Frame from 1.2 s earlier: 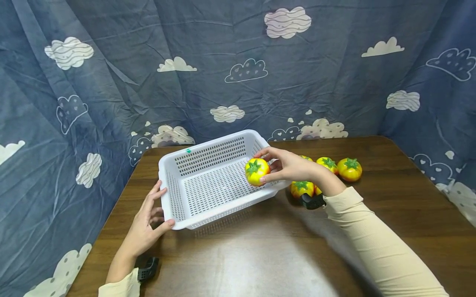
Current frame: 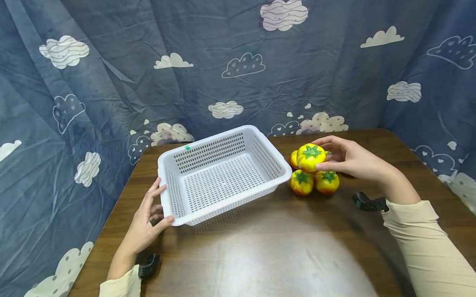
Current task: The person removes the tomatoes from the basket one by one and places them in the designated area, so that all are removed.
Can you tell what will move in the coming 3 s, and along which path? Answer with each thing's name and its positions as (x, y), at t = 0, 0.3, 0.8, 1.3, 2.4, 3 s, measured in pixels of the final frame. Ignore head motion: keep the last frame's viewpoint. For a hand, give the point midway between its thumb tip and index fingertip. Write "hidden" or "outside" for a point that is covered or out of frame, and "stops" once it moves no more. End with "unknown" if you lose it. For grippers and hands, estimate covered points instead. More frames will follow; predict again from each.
yellow-red tomato with green stem: (311, 158) (323, 157) (342, 161) (350, 167) (354, 180) (352, 184)
right hand: (320, 156) (332, 155) (352, 159) (361, 165) (364, 177) (363, 180)

